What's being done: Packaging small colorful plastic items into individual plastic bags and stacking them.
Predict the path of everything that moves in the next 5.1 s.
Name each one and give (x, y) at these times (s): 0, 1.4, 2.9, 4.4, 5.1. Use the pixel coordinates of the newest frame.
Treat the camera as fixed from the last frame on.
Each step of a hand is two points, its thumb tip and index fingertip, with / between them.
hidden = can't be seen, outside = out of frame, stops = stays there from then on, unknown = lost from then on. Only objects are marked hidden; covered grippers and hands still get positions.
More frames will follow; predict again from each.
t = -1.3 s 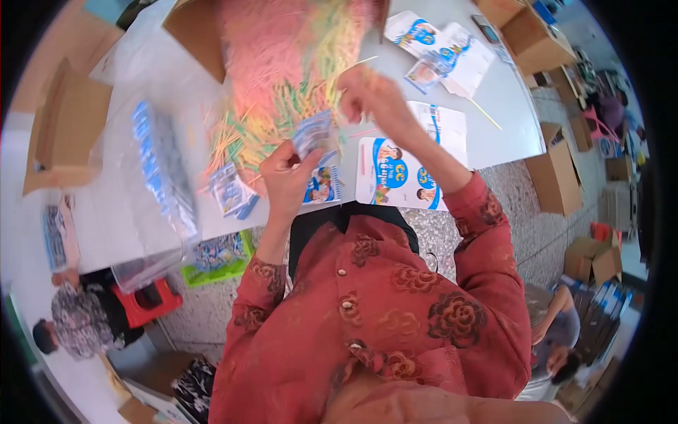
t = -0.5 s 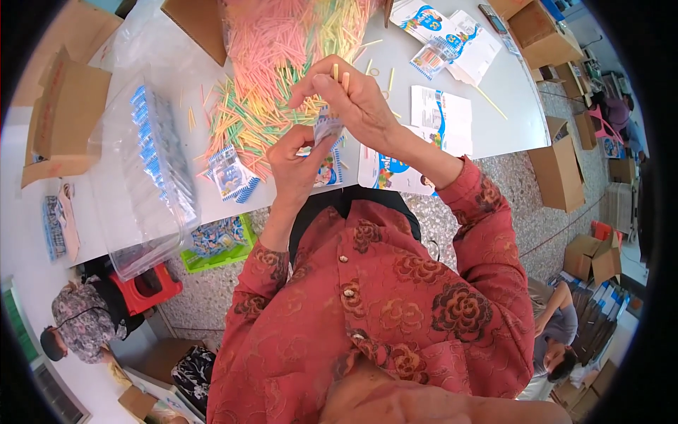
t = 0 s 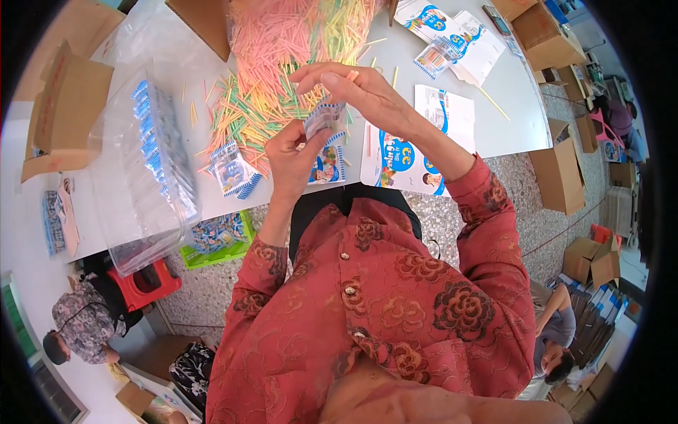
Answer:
small clear bag with blue striped edges: (324, 120) (308, 113) (311, 121) (318, 102) (365, 80)
bunch of colorful plastic sticks: (341, 90) (309, 121) (314, 125) (321, 110) (363, 90)
left hand: (325, 133)/(318, 134) (305, 130)/(301, 125) (306, 135)/(304, 126) (284, 114)/(296, 105) (311, 128)/(308, 116)
right hand: (326, 79)/(301, 91) (339, 88)/(321, 77) (354, 89)/(344, 86) (341, 98)/(345, 99) (368, 83)/(364, 75)

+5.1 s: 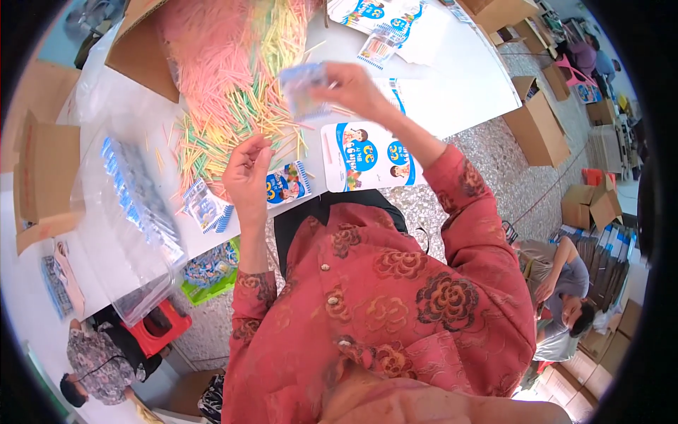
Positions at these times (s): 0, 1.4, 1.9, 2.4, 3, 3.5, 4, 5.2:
small clear bag with blue striped edges: (305, 90) (369, 49) stops
stack of blue-edged plastic bags: (202, 204) (202, 198) (196, 201) (227, 190) (244, 189) (250, 183) (243, 190) (232, 197)
small clear bag with blue striped edges: hidden hidden hidden hidden hidden hidden (269, 170) (253, 180)
left hand: (264, 150)/(259, 139) (204, 203)/(187, 206) (190, 208)/(188, 211) (220, 197)/(216, 196) (264, 182)/(263, 169) (268, 178)/(265, 167) (272, 184)/(261, 168) (259, 189)/(246, 179)
right hand: (311, 92)/(306, 84) (297, 102)/(285, 93) (280, 129)/(270, 126) (234, 177)/(228, 166) (259, 175)/(257, 165) (272, 164)/(278, 154) (273, 166)/(261, 153) (283, 114)/(296, 99)

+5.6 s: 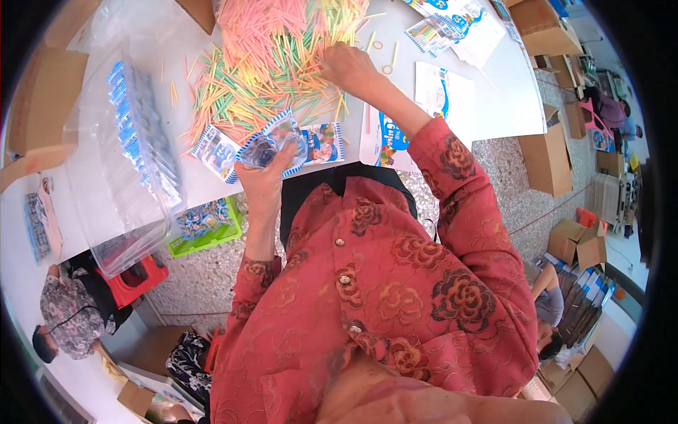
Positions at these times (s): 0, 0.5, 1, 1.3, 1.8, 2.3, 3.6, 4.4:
stack of blue-edged plastic bags: (262, 149) (264, 148) (271, 146) (275, 144) (271, 145) (270, 145) (295, 121) (306, 97)
small clear bag with blue striped edges: (286, 135) (289, 134) (298, 133) (301, 132) (298, 132) (297, 131) (324, 113) (331, 99)
bunch of colorful plastic sticks: (324, 67) (313, 68) (353, 53) (344, 50) (357, 31) (360, 33) (377, 35) (343, 57)
left hand: (292, 145)/(279, 133) (293, 146)/(278, 132) (302, 144)/(289, 128) (305, 144)/(291, 127) (302, 145)/(288, 128) (299, 146)/(285, 128) (323, 124)/(318, 112) (331, 102)/(325, 99)
right hand: (325, 70)/(328, 61) (324, 76)/(320, 71) (344, 55)/(347, 53) (334, 53)/(342, 54) (344, 36)/(358, 34) (344, 42)/(358, 31) (359, 51)/(353, 51) (332, 73)/(333, 67)

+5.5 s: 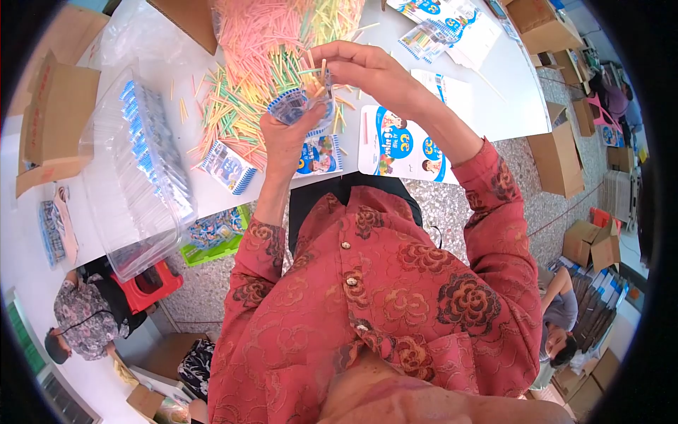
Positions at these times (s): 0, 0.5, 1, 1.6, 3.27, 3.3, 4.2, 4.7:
stack of blue-edged plastic bags: (288, 106) (291, 108) (293, 110) (293, 113) (290, 112) (291, 111) (302, 111) (304, 116)
small clear bag with blue striped edges: (320, 101) (320, 98) (323, 108) (323, 109) (359, 80) (361, 76) (420, 43) (420, 43)
bunch of colorful plastic sticks: (316, 77) (315, 83) (320, 95) (320, 93) (357, 90) (358, 86) hidden hidden
left hand: (322, 110)/(313, 95) (320, 112)/(313, 98) (322, 113)/(318, 102) (323, 115)/(316, 103) (319, 112)/(318, 111) (319, 110)/(319, 112) (323, 111)/(321, 103) (319, 125)/(314, 112)
right hand: (331, 62)/(310, 60) (349, 60)/(336, 55) (330, 83)/(320, 77) (382, 89)/(380, 83) (373, 67)/(368, 63) (376, 66)/(371, 61) (353, 86)/(350, 75) (329, 104)/(325, 94)

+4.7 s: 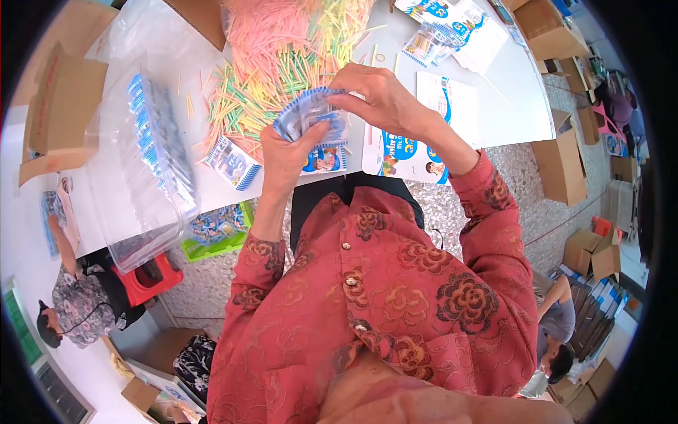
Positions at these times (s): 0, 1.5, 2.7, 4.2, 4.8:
stack of blue-edged plastic bags: (309, 114) (253, 127) (267, 128) (300, 121) (308, 117)
bunch of colorful plastic sticks: hidden hidden (326, 79) (360, 55) (353, 96)
left hand: (324, 124)/(320, 110) (277, 131)/(257, 114) (289, 137)/(270, 118) (321, 131)/(314, 114) (329, 126)/(321, 111)
right hand: (335, 104)/(331, 93) (344, 72)/(355, 58) (337, 81)/(329, 76) (337, 73)/(336, 66) (336, 108)/(332, 100)

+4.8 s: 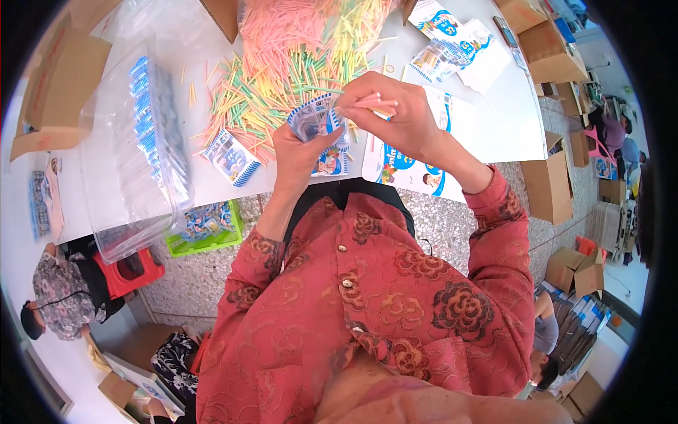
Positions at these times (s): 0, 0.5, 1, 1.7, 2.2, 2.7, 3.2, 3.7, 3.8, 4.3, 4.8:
stack of blue-edged plastic bags: (316, 119) (317, 120) (316, 110) (318, 83) (317, 87) (319, 91) (317, 91) (316, 94) (314, 98) (303, 95) (303, 100)
bunch of colorful plastic sticks: (369, 103) (366, 77) (359, 78) (338, 52) (342, 58) (346, 64) (339, 71) (332, 88) (330, 88) (315, 88) (316, 91)
left hand: (336, 130)/(330, 114) (330, 135)/(326, 120) (336, 122)/(331, 107) (333, 94)/(329, 84) (333, 95)/(328, 83) (334, 102)/(330, 87) (335, 102)/(331, 86) (334, 105)/(331, 91) (333, 106)/(330, 93) (322, 102)/(314, 79) (320, 106)/(313, 84)
right hand: (350, 112)/(348, 104) (346, 91)/(346, 87) (349, 81)/(341, 82) (339, 40)/(317, 44) (349, 38)/(323, 47) (347, 38)/(321, 58) (344, 48)/(323, 60) (328, 64)/(308, 58) (322, 75)/(307, 62) (355, 78)/(349, 61) (351, 92)/(353, 89)

